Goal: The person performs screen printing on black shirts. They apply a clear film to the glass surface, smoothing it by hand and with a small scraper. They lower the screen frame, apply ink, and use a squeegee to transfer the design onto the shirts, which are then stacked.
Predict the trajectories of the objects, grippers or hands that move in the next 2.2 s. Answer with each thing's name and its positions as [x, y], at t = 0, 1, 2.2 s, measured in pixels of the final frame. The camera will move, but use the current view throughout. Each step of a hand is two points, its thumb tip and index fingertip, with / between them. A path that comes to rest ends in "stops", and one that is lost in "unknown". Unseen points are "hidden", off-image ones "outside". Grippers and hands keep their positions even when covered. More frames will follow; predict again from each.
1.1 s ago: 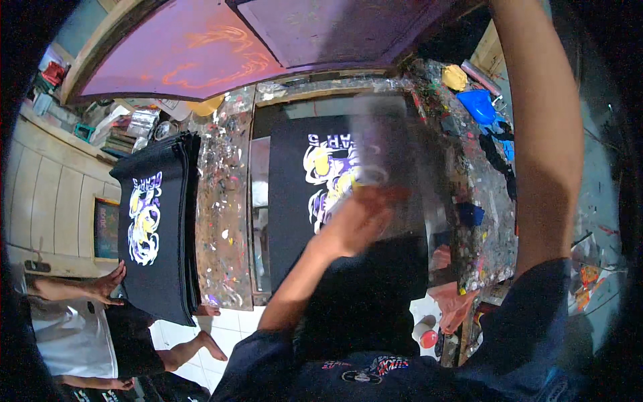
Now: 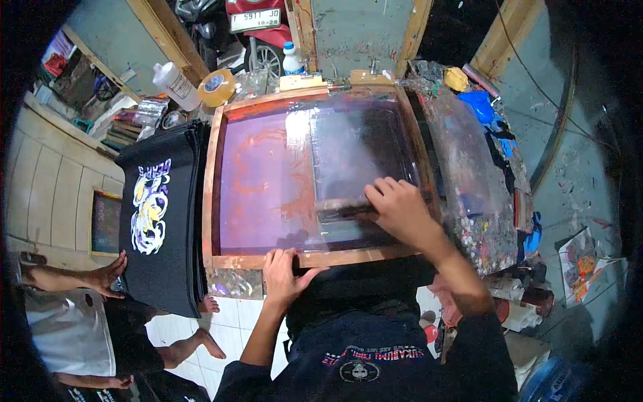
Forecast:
ink-stained squeegee: [357, 211] [340, 101] [369, 245]
right hand: [375, 211]/[370, 195] [340, 106]/[340, 85] [369, 262]/[370, 243]

